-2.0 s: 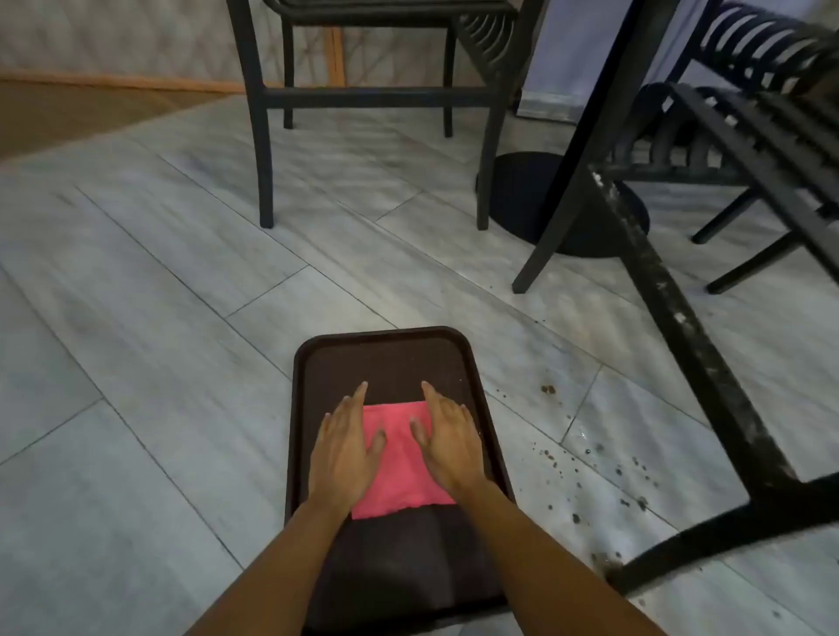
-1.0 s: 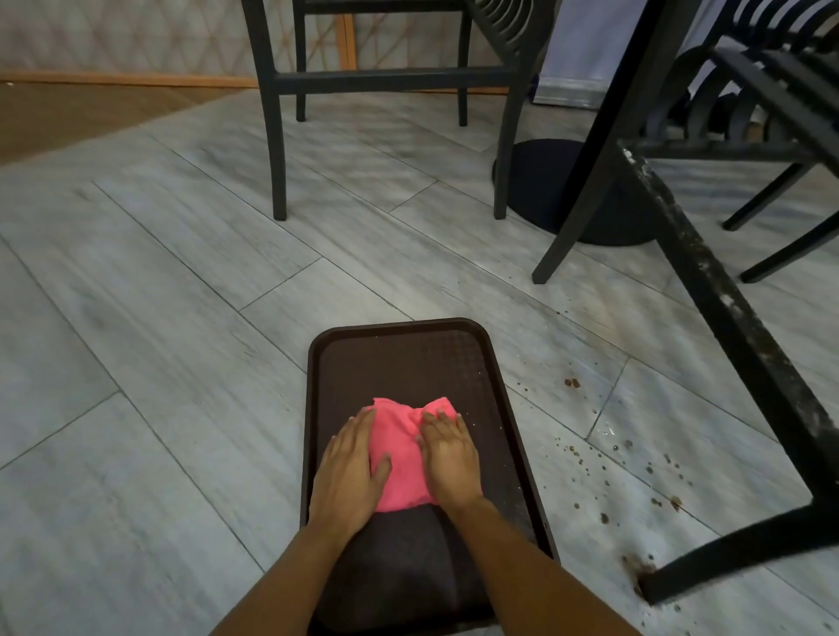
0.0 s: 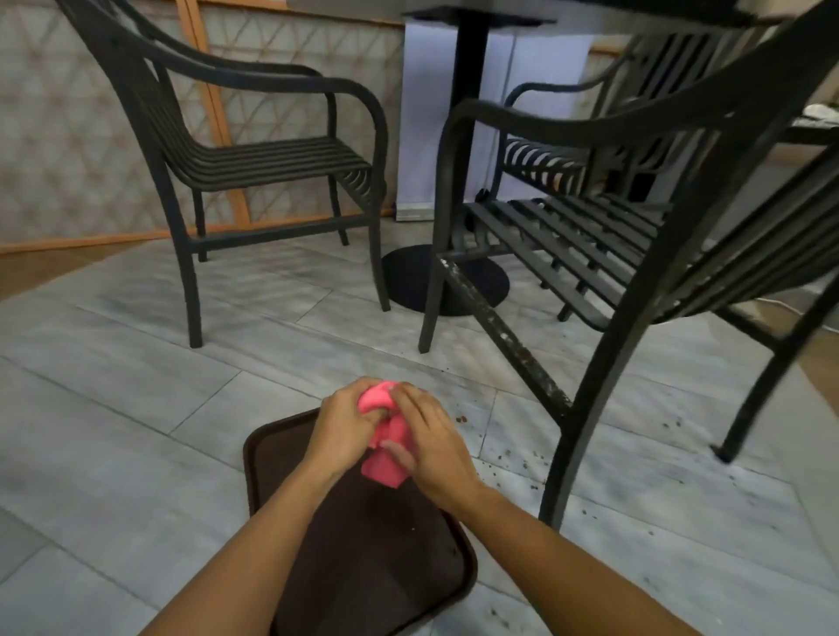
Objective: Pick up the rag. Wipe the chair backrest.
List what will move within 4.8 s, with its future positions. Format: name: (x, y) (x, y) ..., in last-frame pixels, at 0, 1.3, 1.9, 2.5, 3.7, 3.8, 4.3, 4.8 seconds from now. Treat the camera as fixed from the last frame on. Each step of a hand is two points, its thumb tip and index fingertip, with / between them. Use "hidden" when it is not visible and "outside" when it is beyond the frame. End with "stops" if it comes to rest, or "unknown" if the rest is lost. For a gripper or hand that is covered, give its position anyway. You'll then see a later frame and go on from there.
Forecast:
pink rag: (387, 434) outside outside (780, 221) (814, 179) (792, 203) (727, 256) (731, 284)
left hand: (390, 406)/(399, 388) outside (786, 35)/outside (808, 36)/(817, 12) (724, 43)/(744, 123) (708, 57)/(743, 123) (716, 66)/(751, 117) (743, 137)/(737, 134)
right hand: (380, 433)/(390, 383) outside (815, 125)/outside (722, 209)/(757, 172) (713, 185)/(739, 120) (694, 206)/(718, 147) (652, 269)/(670, 216) (643, 302)/(695, 233)

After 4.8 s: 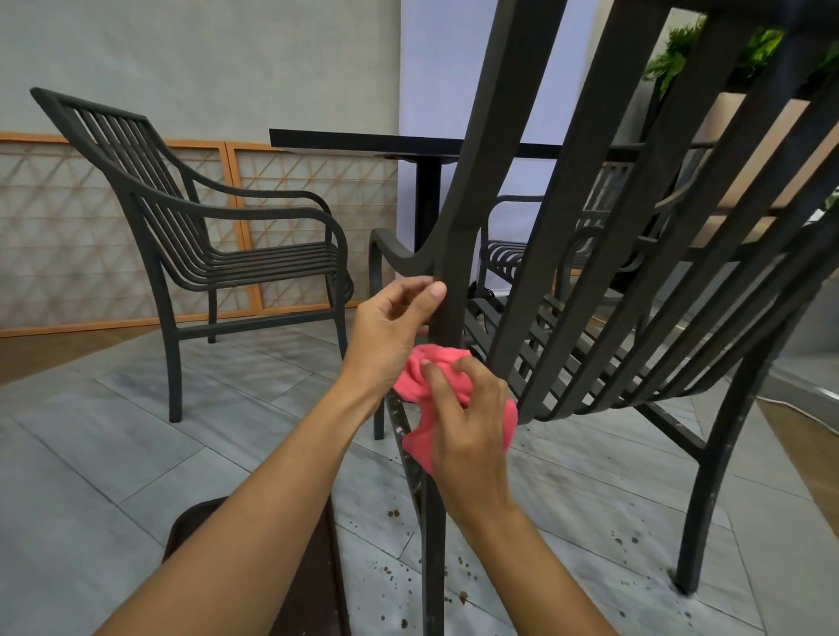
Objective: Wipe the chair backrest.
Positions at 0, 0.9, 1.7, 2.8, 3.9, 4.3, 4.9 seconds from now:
pink rag: (448, 401) (435, 397) (435, 434) (442, 431) (441, 419) (443, 439) (442, 466)
left hand: (438, 288)/(444, 284) (456, 313)/(453, 301) (460, 317)/(453, 294) (429, 315)/(450, 331) (414, 310)/(444, 329) (443, 361)/(445, 353) (440, 363)/(440, 352)
right hand: (427, 410)/(434, 356) (456, 375)/(463, 346) (454, 414)/(456, 383) (435, 414)/(429, 388) (424, 417)/(424, 377) (418, 452)/(422, 398) (420, 472)/(423, 426)

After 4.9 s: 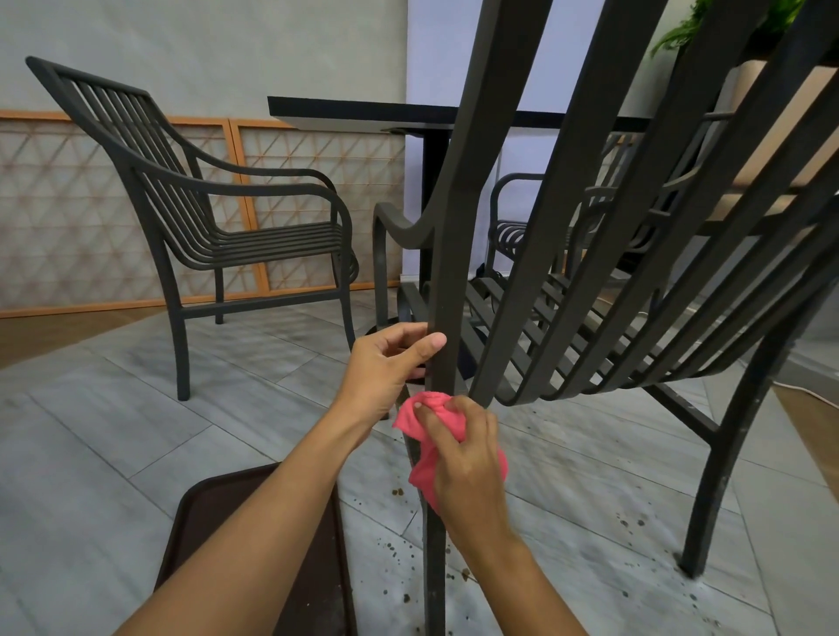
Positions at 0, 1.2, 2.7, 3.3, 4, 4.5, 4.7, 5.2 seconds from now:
pink rag: (443, 443) (434, 452) (440, 472) (437, 491) (435, 493) (434, 525) (436, 536) (451, 541)
left hand: (441, 336)/(440, 324) (433, 356)/(438, 353) (448, 384)/(446, 380) (454, 393)/(449, 382) (457, 423)/(448, 408) (454, 421)/(445, 409) (457, 422)/(446, 410) (446, 437)/(437, 416)
right hand: (420, 449)/(423, 402) (440, 432)/(454, 407) (419, 495)/(423, 444) (420, 518)/(414, 463) (449, 469)/(442, 452) (444, 498)/(441, 485) (445, 510)/(442, 494) (468, 527)/(467, 495)

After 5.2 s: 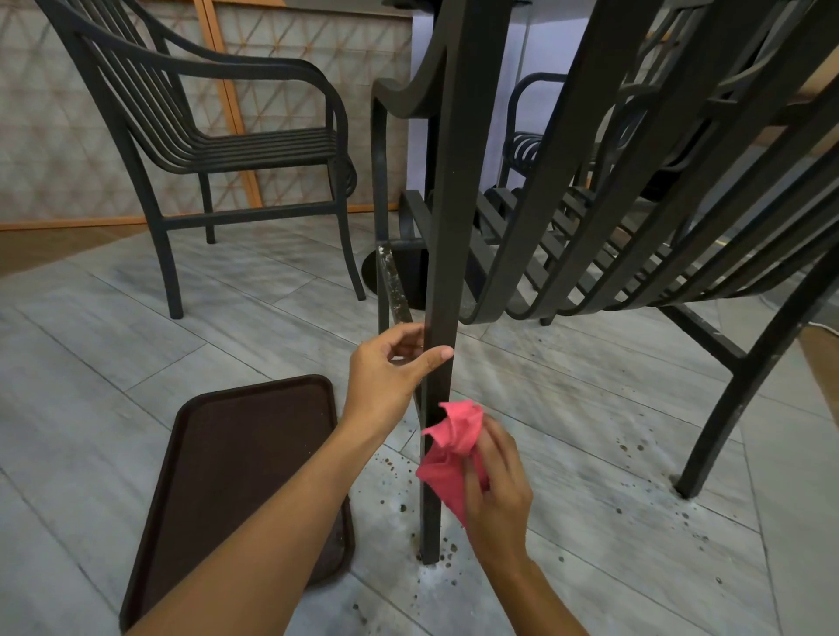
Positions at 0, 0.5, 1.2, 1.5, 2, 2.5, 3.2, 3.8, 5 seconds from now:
pink rag: (451, 456) (433, 444) (430, 472) (448, 474) (431, 471) (429, 502) (441, 491) (446, 472) (467, 516)
left hand: (450, 348)/(440, 325) (452, 348)/(439, 328) (449, 349)/(437, 328) (442, 366)/(419, 329) (442, 390)/(430, 384) (443, 389)/(428, 387) (444, 390)/(430, 371) (445, 393)/(434, 380) (430, 442)/(427, 440)
right hand: (470, 443)/(470, 411) (405, 490)/(411, 441) (400, 474)/(414, 468) (455, 458)/(458, 445) (444, 447)/(438, 431) (444, 479)/(434, 471) (453, 487)/(453, 464) (440, 492)/(429, 469) (487, 491)/(485, 463)

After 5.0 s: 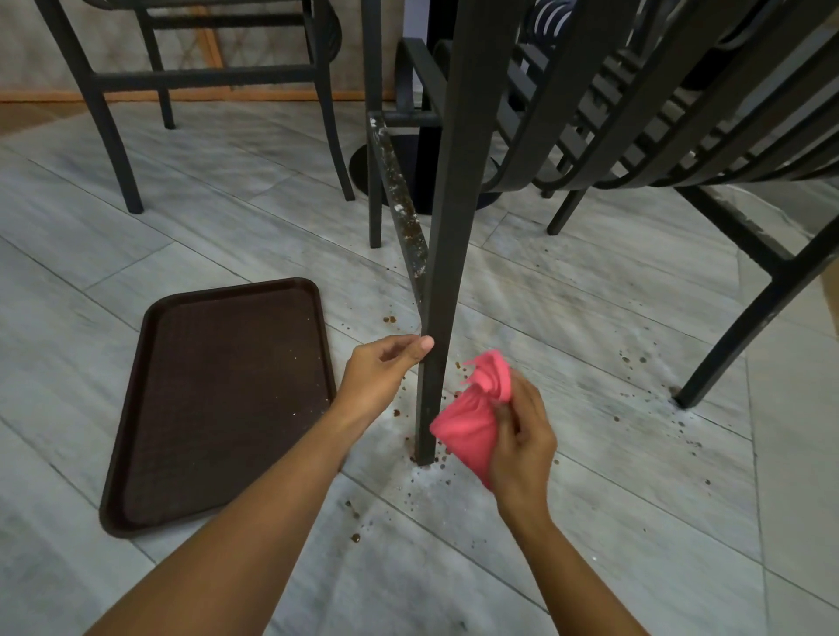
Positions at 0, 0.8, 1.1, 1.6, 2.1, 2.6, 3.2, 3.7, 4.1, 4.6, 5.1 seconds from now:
pink rag: (472, 418) (431, 404) (431, 418) (427, 433) (454, 425) (449, 420) (449, 436) (431, 458) (462, 455) (422, 437) (419, 452)
left hand: (433, 339)/(428, 340) (433, 338)/(435, 356) (434, 339)/(435, 357) (435, 340)/(436, 358) (432, 341)/(435, 343) (435, 345)/(438, 368) (430, 349)/(438, 367) (432, 356)/(438, 361) (436, 383)/(430, 375) (431, 383)/(428, 376) (429, 373)/(426, 373)
right hand: (494, 393)/(496, 362) (450, 372)/(446, 347) (448, 384)/(440, 365) (439, 415)/(439, 375) (456, 437)/(459, 410) (431, 452)/(415, 420) (421, 460)/(415, 426) (436, 507)/(413, 458) (484, 435)/(486, 397) (439, 415)/(431, 389) (440, 430)/(422, 414)

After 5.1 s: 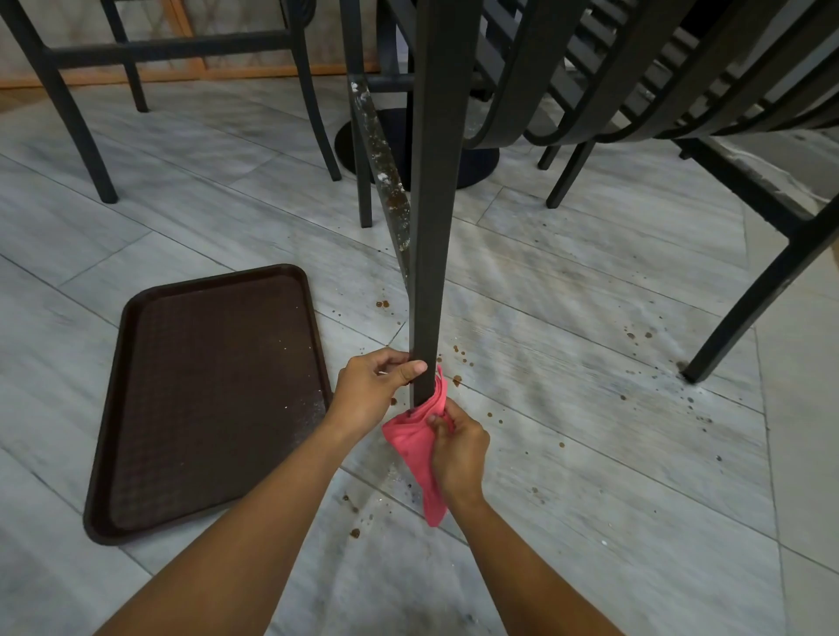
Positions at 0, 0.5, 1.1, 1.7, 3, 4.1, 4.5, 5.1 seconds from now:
pink rag: (417, 442) (472, 457) (431, 445) (424, 464) (456, 448) (422, 459) (427, 472) (429, 403)
left hand: (424, 359)/(420, 358) (424, 359)/(419, 356) (424, 361)/(419, 360) (425, 363)/(418, 361) (427, 362)/(417, 359) (427, 365)/(417, 363) (428, 378)/(413, 347) (434, 410)/(430, 372)
right hand: (439, 417)/(418, 402) (486, 434)/(477, 408) (431, 404)/(411, 395) (443, 434)/(419, 427) (416, 465)/(401, 430) (440, 421)/(419, 414) (440, 437)/(430, 424) (440, 359)/(450, 335)

